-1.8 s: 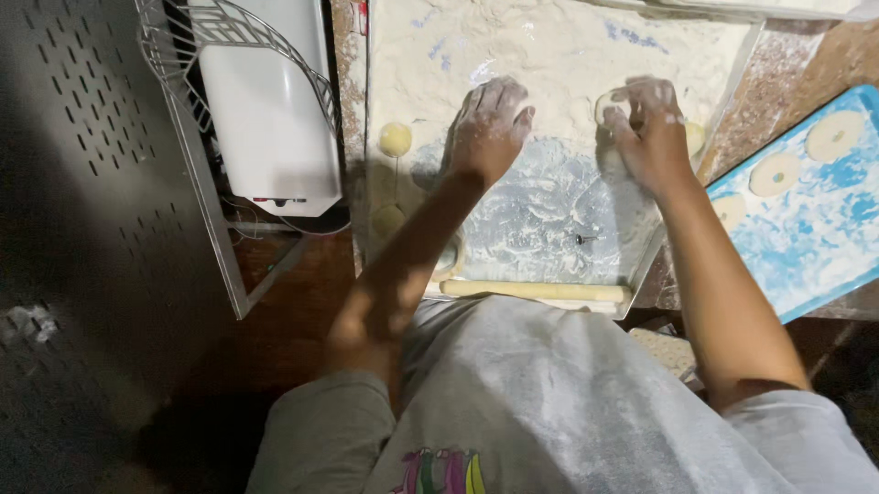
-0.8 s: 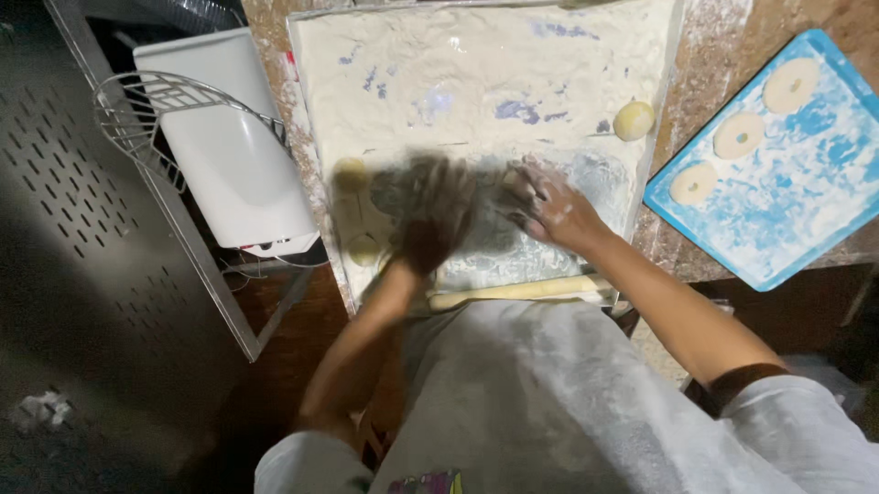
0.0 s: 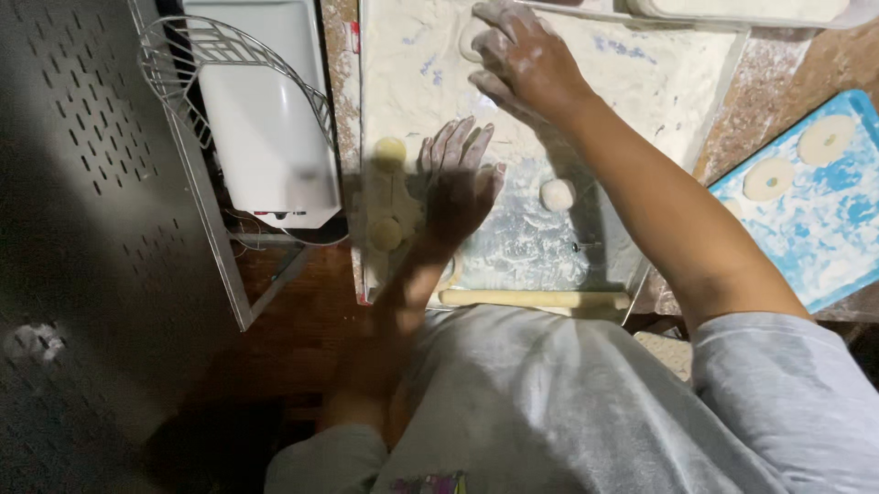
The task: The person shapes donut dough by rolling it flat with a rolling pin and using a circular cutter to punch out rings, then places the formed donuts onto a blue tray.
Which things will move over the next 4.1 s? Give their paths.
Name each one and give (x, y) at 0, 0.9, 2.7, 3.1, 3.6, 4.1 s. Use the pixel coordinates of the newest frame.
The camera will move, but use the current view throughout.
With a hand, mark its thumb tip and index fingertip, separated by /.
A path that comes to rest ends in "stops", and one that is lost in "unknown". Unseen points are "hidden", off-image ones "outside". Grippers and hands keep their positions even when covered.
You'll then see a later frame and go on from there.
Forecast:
floured dough piece: (556, 195) (556, 195) (556, 195) (556, 195) (556, 195) (586, 199)
floured dough piece: (475, 41) hidden hidden (579, 227) (558, 216) (542, 206)
left hand: (499, 165)/(490, 130) (503, 194)/(506, 170) (559, 234)/(579, 204) (541, 310)/(542, 302) (507, 226)/(509, 186) (544, 215)/(562, 187)
right hand: (473, 77)/(482, 47) (583, 128)/(600, 113) unknown

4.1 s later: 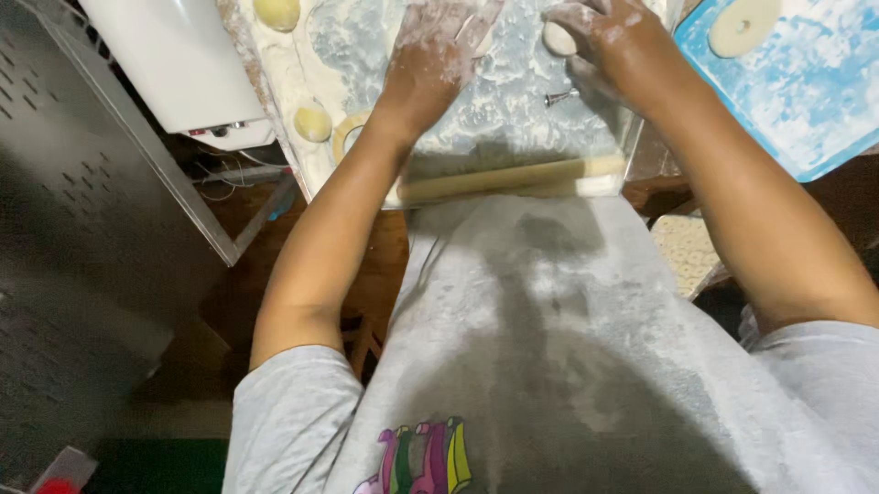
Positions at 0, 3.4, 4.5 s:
wooden rolling pin: (511, 178) outside (522, 101)
floured dough piece: (562, 36) (589, 13) (589, 13)
floured dough piece: (477, 38) (502, 25) (502, 25)
right hand: (579, 65)/(548, 16) outside (540, 84)/(538, 31)

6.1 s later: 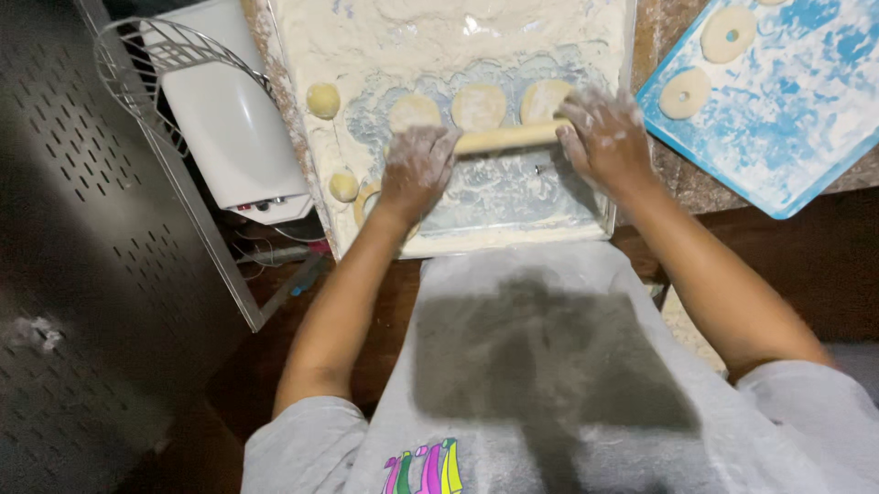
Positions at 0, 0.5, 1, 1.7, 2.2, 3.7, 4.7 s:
wooden rolling pin: (505, 137) (500, 95) (488, 170) (513, 207) stops
beige ring cutter: (382, 207) (382, 207) (382, 207) (409, 128) (391, 113) (492, 122) (549, 80)
floured dough piece: (415, 119) (415, 119) (415, 119) (415, 119) (390, 112) (438, 98) (438, 98)
floured dough piece: (548, 104) (548, 104) (548, 104) (548, 104) (548, 104) (548, 104) (546, 82)
floured dough piece: (478, 108) (478, 108) (478, 108) (478, 108) (478, 108) (502, 121) (483, 79)
left hand: (455, 156)/(458, 134) (479, 111)/(430, 36) (459, 227)/(414, 170) (436, 158)/(393, 106) (434, 151)/(380, 109) (516, 145)/(496, 96) (567, 155)/(560, 95)
right hand: (558, 132)/(559, 110) (529, 101)/(574, 41) (540, 197)/(570, 147) (543, 215)/(534, 195) (537, 219)/(545, 208) (554, 188)/(566, 178) (584, 226)/(573, 202)

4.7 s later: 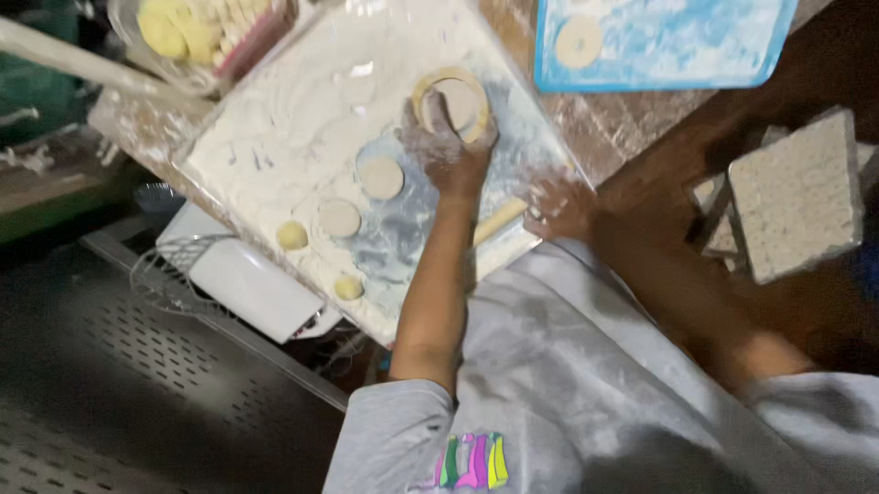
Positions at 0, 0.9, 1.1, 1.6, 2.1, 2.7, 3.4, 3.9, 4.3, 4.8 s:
beige ring cutter: (450, 107) (490, 167) (497, 139) (370, 152) (355, 196) (357, 184) (387, 246) (405, 281) stops
small metal piping tip: hidden hidden hidden hidden hidden hidden (389, 269) (384, 233) (357, 216) (360, 217)
floured dough piece: (338, 218) (338, 218) (338, 218) (338, 218) (347, 201) (353, 189) (363, 201) stops
floured dough piece: (455, 104) (494, 166) (501, 140) (466, 112) stops
left hand: (504, 159)/(462, 119) (512, 168)/(470, 131) (519, 161)/(481, 121) (428, 167)/(364, 162) (393, 194)/(326, 219) (393, 206)/(328, 209) (390, 292)/(388, 287) (373, 236)/(374, 225) (347, 220)/(352, 211) (355, 212)/(361, 208)
right hand: (564, 203)/(541, 187) (563, 200)/(561, 187) (517, 222)/(539, 190) (519, 217)/(517, 188) (523, 230)/(546, 203) (512, 246)/(522, 228) (388, 235)/(385, 241) (369, 239)/(379, 232) (409, 214)/(414, 208) (422, 209)/(423, 202)

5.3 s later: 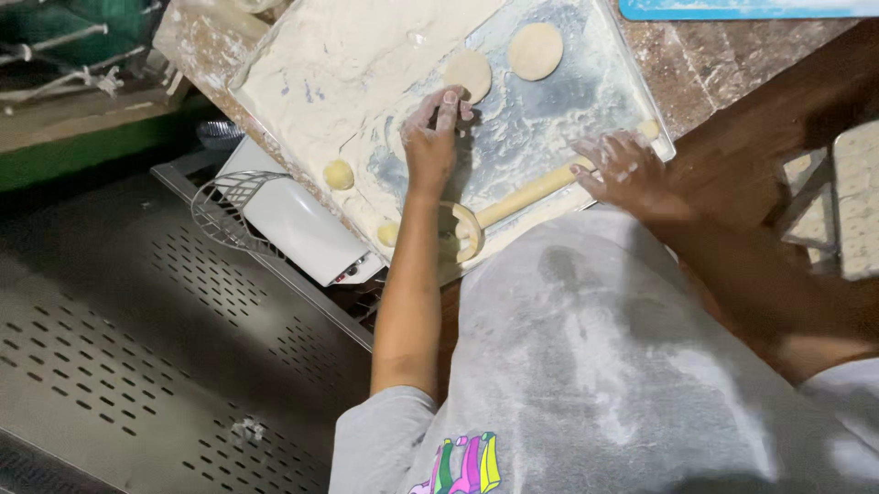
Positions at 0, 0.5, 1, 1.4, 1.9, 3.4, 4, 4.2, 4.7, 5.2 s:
small metal piping tip: (461, 99) (473, 80) (552, 46) (561, 37) hidden hidden hidden hidden hidden hidden
floured dough piece: (413, 141) (413, 141) (413, 141) (413, 141) (413, 141) (413, 141) (413, 141) (413, 141) (414, 154) (386, 201)
floured dough piece: (534, 51) (534, 51) (534, 51) (534, 51) (530, 71) outside outside stops
floured dough piece: (467, 75) (467, 75) (467, 75) (467, 75) (472, 67) outside outside outside stops
left hand: (449, 95)/(461, 91) (468, 74)/(476, 74) (545, 44)/(551, 44) (555, 47)/(562, 50) (478, 74)/(463, 36) outside (452, 145)/(442, 137) (393, 179)/(364, 168) (409, 172)/(394, 159) (362, 221)/(357, 192)
right hand: (575, 163)/(576, 142) (577, 158)/(578, 136) (590, 149)/(589, 131) (592, 134)/(594, 110) (546, 91)/(550, 62) outside outside outside (529, 138)/(495, 124) (430, 130)/(439, 142)

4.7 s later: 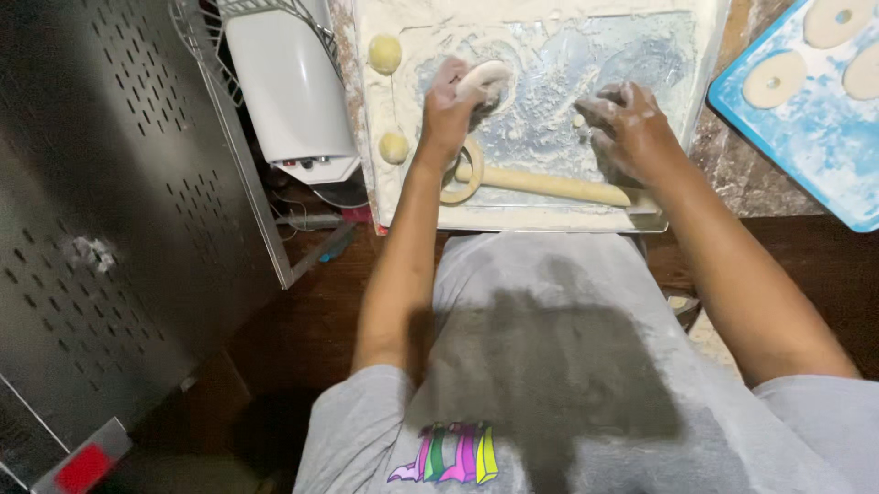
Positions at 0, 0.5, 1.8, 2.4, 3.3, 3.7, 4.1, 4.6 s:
floured dough piece: (482, 80) (424, 104) (486, 91) (845, 108) (814, 108) stops
larger yellow dough ball: (385, 54) (385, 54) (385, 54) (385, 54) (377, 42) (412, 7) outside (523, 7)
smaller yellow dough ball: (393, 147) (393, 147) (393, 147) (393, 147) (393, 66) (393, 30) outside outside
left hand: (482, 88)/(474, 66) (404, 102)/(413, 73) (476, 87)/(479, 51) (780, 76)/(757, 53) (390, 149)/(379, 148) outside outside outside
right hand: (597, 134)/(580, 102) (525, 64)/(525, 81) outside (875, 106)/outside (352, 31)/(357, 16) outside outside outside

